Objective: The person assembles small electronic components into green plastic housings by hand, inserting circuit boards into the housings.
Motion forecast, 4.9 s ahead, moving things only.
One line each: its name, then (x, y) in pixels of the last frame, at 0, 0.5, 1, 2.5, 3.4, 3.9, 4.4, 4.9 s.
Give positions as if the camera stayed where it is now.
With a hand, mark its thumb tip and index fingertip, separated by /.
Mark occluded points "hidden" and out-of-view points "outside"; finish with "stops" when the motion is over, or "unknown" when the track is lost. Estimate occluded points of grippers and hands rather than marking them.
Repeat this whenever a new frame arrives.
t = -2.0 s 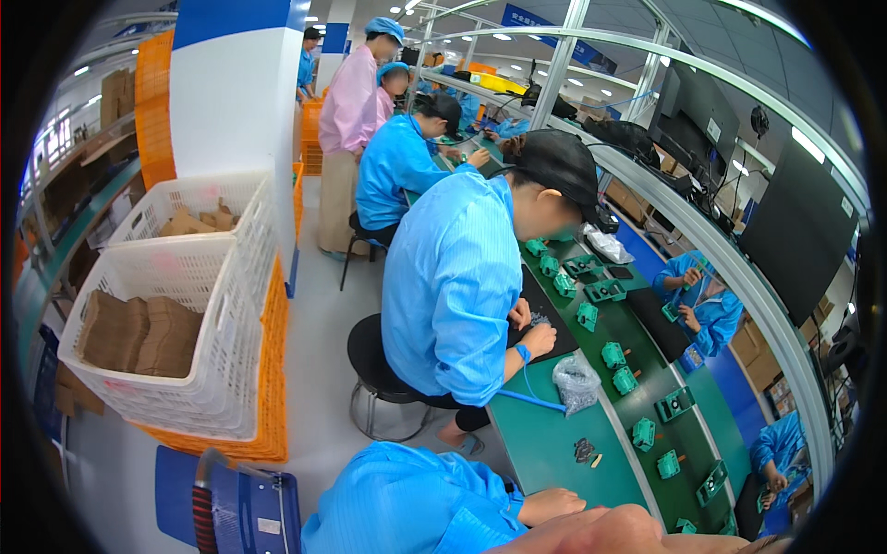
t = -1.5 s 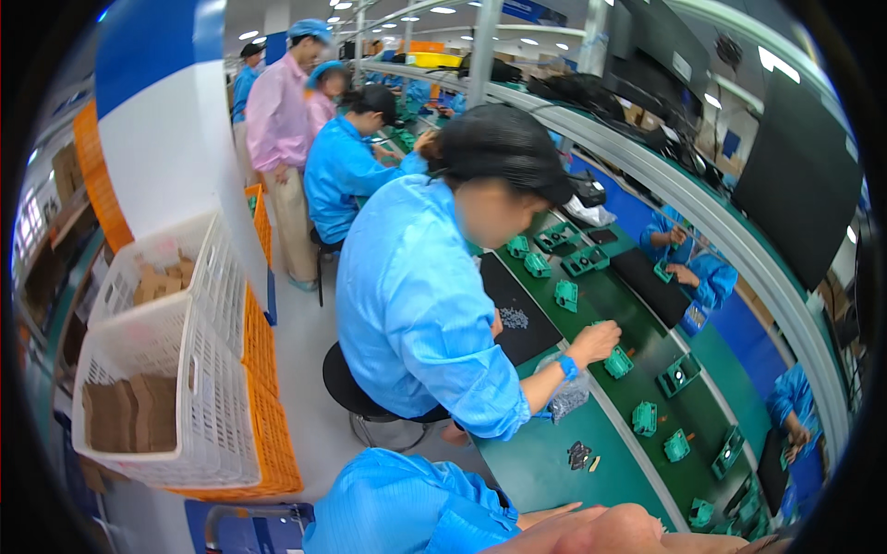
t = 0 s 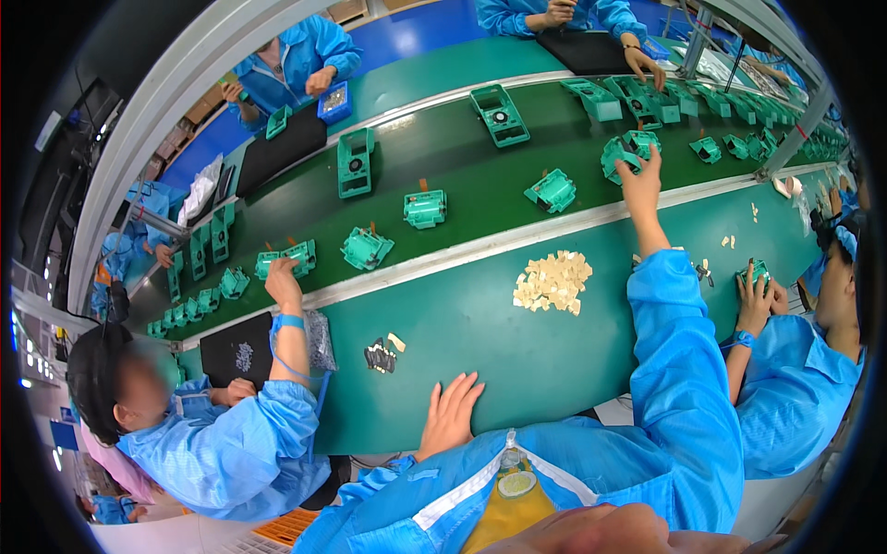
green plastic housing: (619, 161) (525, 355) (509, 356) (486, 367) stops
small black flexible circuit strip: hidden (514, 285) (561, 303) (528, 381) (525, 379) (524, 378) (521, 377) (515, 378)
left hand: (495, 427)/(478, 385) (488, 386)/(466, 345) (509, 398)/(487, 332) (502, 396)/(482, 338) (502, 394)/(474, 332) stops
right hand: (614, 163)/(648, 144) (540, 344)/(526, 292) (555, 350)/(562, 307) (525, 384)/(537, 378) (520, 385)/(531, 378) (519, 384)/(530, 379) (522, 378)/(534, 375) (520, 377)/(534, 373)

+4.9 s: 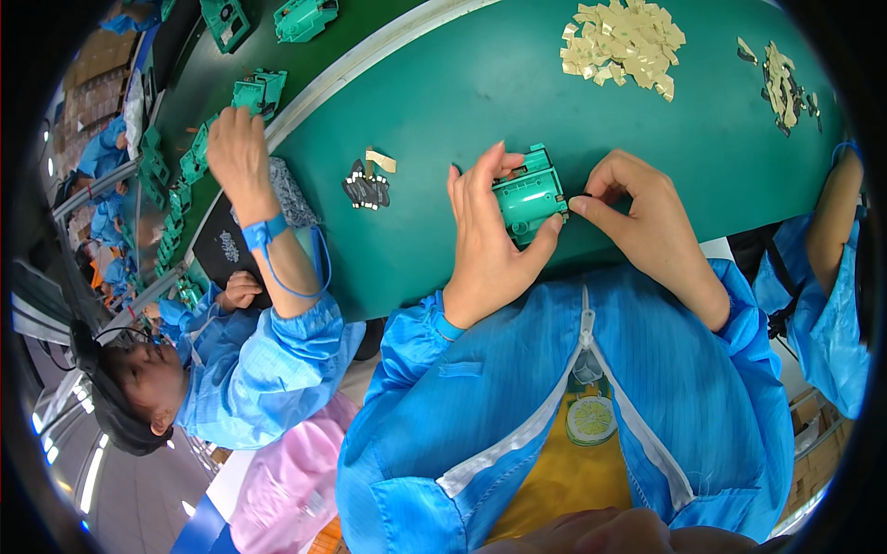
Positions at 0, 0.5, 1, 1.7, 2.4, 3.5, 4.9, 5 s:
green plastic housing: (528, 195) (533, 216) (534, 211) (528, 208) (533, 206) (526, 208) (523, 217) (520, 217)
small black flexible circuit strip: (572, 204) (562, 227) (554, 234) (544, 236) (553, 236) (552, 236) (547, 239) (543, 239)
left hand: (547, 222)/(497, 140) (555, 252)/(502, 155) (543, 256)/(512, 171) (533, 255)/(507, 177) (538, 259)/(506, 178) (547, 253)/(508, 180) (538, 260)/(507, 192) (535, 255)/(505, 192)
right hand: (580, 203)/(602, 197) (571, 219)/(589, 223) (567, 235)/(576, 232) (560, 236)/(571, 231) (567, 233)/(577, 230) (564, 233)/(579, 236) (557, 238)/(572, 235) (554, 240)/(567, 236)

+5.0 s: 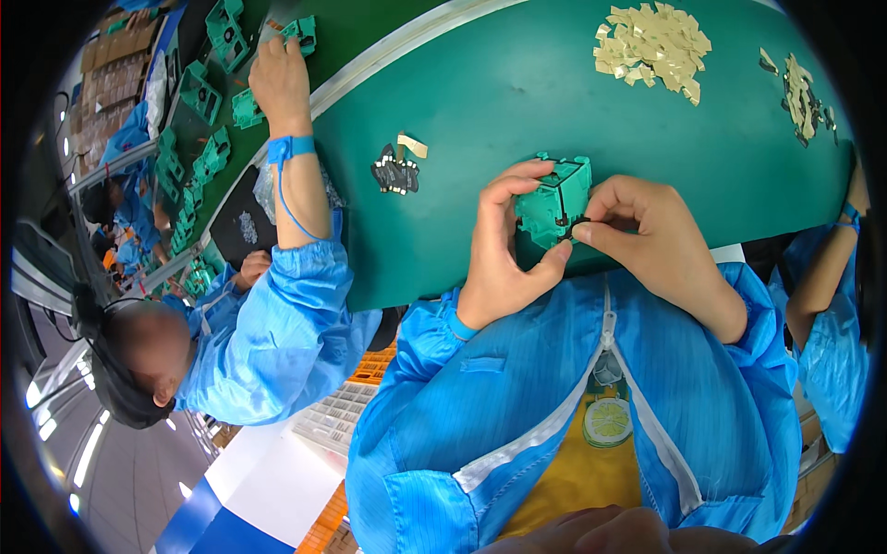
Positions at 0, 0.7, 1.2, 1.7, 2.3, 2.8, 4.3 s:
green plastic housing: (554, 201) (537, 193) (536, 189) (524, 175) outside hidden hidden
small black flexible circuit strip: (572, 229) (566, 224) (595, 190) hidden hidden hidden hidden
left hand: (562, 246)/(538, 178) (553, 238)/(520, 184) (578, 229)/(520, 147) (572, 213)/(557, 145) (458, 179)/(432, 163) (421, 143)/(409, 128) (536, 101)/(530, 77)
right hand: (583, 231)/(596, 228) (576, 225)/(594, 204) (610, 167)/(609, 151) (598, 189)/(599, 128) outside (575, 65)/(571, 59) (580, 102)/(571, 90)

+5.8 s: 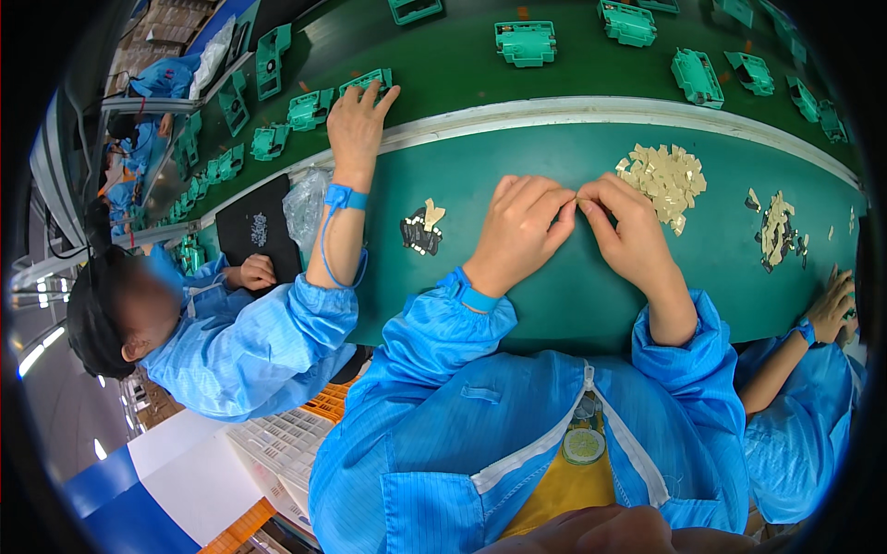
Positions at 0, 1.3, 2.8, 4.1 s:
small black flexible circuit strip: (577, 198) (618, 173) (615, 176) (628, 192)
left hand: (566, 206)/(568, 199) (597, 171)/(604, 156) (603, 182)/(603, 176) (603, 198)/(623, 190)
right hand: (590, 204)/(585, 199) (627, 180)/(621, 158) (625, 180)/(628, 177) (633, 186)/(630, 195)

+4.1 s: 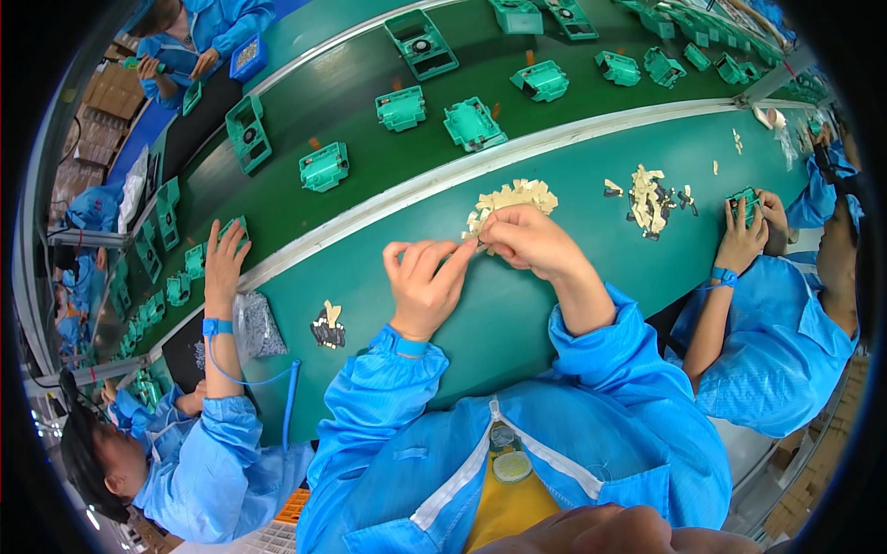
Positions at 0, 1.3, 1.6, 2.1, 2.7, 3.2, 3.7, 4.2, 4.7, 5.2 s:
green plastic housing: (664, 66) (660, 62) (554, 162) (473, 316) (471, 326) stops
small black flexible circuit strip: (480, 242) hidden (572, 83) (449, 201) (517, 326) (522, 329) (520, 332) (516, 331) stops
left hand: (460, 256)/(471, 243) (467, 234)/(464, 222) (459, 232)/(456, 216) (439, 317)/(417, 269) (485, 361)/(468, 305) (492, 349)/(477, 306) (489, 350)/(478, 305) unknown
right hand: (484, 234)/(483, 244) (672, 63)/(706, 69) (579, 134)/(569, 89) (474, 277)/(458, 214) (520, 324)/(526, 326) (519, 337)/(531, 333) (514, 340)/(527, 333) stops

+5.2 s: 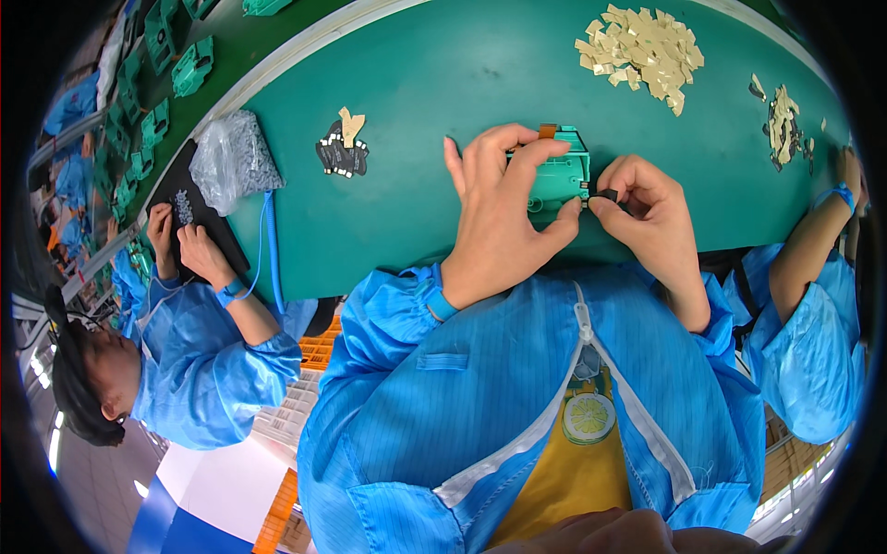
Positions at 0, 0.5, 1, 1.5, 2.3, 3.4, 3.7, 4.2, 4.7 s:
green plastic housing: (558, 171) (557, 171) (554, 175) (564, 183) (552, 182) (549, 179) (548, 180) (546, 184) (544, 174)
small black flexible circuit strip: (603, 195) (603, 195) (589, 194) (580, 208) (568, 213) (566, 210) (567, 210) (562, 217) (558, 206)
right hand: (593, 207)/(614, 203) (602, 203)/(619, 204) (595, 196)/(610, 196) (590, 208)/(601, 216) (576, 222)/(589, 222) (575, 220)/(591, 219) (575, 222)/(590, 219) (572, 227)/(586, 221) (565, 218)/(579, 210)

